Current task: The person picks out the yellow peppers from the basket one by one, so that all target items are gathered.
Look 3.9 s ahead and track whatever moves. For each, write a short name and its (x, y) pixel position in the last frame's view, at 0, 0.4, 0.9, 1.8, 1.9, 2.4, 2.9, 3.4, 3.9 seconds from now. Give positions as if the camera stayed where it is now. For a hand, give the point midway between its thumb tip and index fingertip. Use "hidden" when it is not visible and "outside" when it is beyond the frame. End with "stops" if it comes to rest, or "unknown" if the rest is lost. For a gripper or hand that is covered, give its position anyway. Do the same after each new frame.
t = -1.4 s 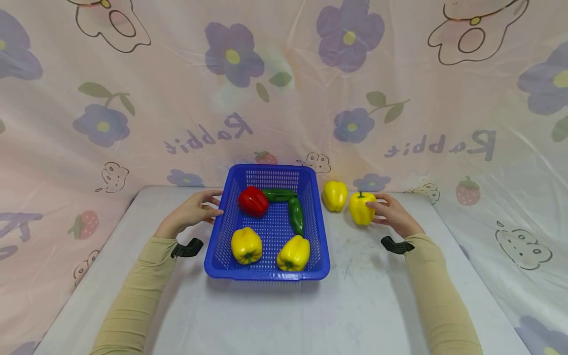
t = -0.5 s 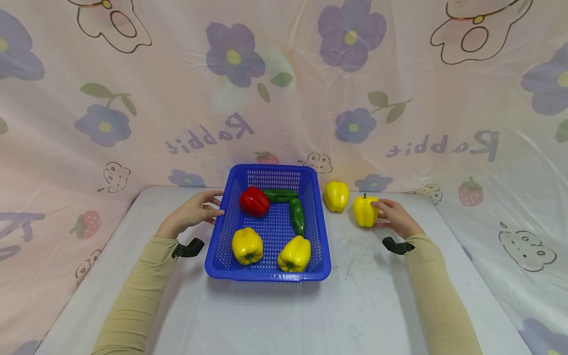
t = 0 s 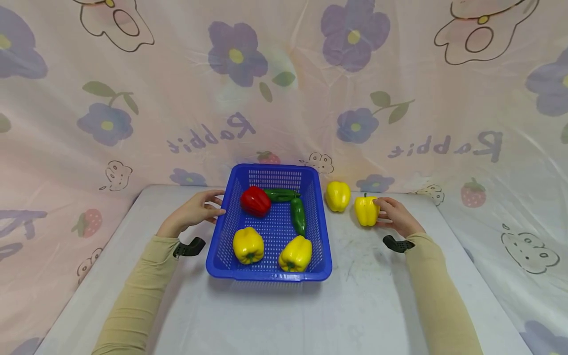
yellow bell pepper: (367, 211) (365, 209) (364, 205) stops
right hand: (379, 200) (379, 198) (379, 195) (377, 191) (378, 191) (380, 193) (381, 196) (387, 196) (389, 189)

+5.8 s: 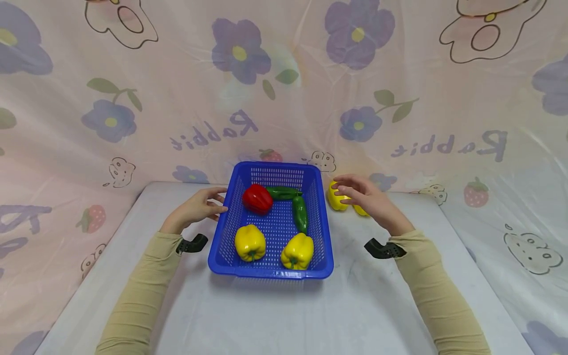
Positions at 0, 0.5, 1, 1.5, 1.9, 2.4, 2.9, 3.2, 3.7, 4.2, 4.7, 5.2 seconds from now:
right hand: (339, 184) (322, 200) (310, 215) (304, 229) (301, 240) (298, 246) (296, 246) (295, 247) stops

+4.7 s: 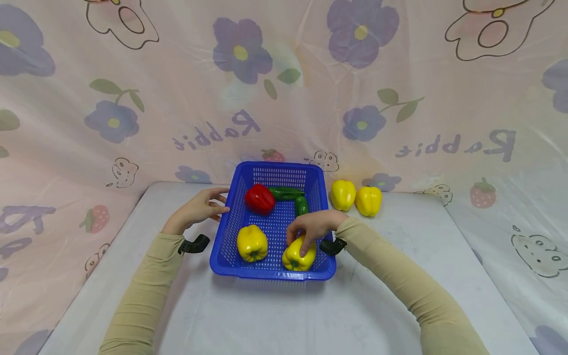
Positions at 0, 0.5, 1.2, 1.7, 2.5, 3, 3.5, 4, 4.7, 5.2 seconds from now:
yellow bell pepper: (299, 254) (298, 254) (300, 254) (296, 246) (298, 220) (305, 214) (322, 203) (347, 199) (357, 211) (351, 220)
right hand: (296, 252) (293, 250) (295, 253) (291, 242) (297, 216) (305, 208) (325, 194) (353, 191) (367, 203) (361, 213)

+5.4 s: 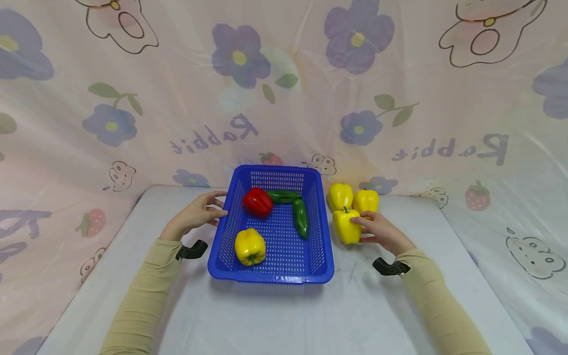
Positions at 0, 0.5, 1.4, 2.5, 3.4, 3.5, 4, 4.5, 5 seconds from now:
right hand: (357, 218) (357, 219) (355, 222) (353, 222) (363, 218) (365, 216) (370, 202) (364, 192) (351, 184)

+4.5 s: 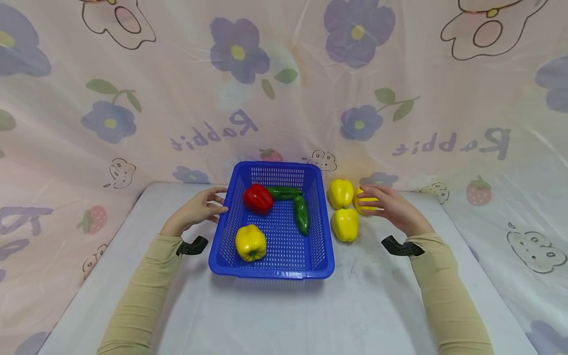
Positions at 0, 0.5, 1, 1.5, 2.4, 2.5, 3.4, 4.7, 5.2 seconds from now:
right hand: (364, 188) (351, 180) (330, 183) (307, 191) (275, 215) (274, 218) (260, 231) (250, 239) (249, 240)

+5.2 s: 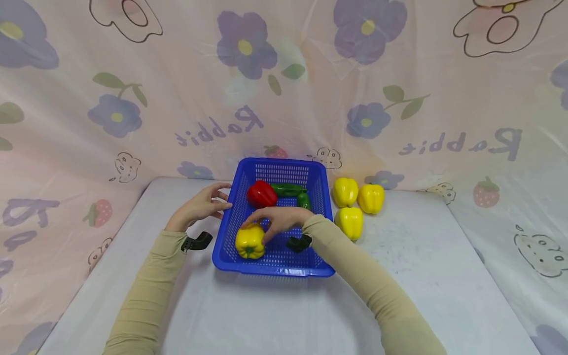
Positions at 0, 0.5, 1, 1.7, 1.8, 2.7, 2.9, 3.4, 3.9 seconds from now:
yellow bell pepper: (250, 242) (248, 244) (249, 244) (251, 245) (251, 246) (251, 246) (252, 246) (258, 244) (265, 226)
right hand: (253, 237) (251, 237) (251, 239) (251, 242) (251, 242) (250, 247) (250, 247) (255, 243) (262, 225)

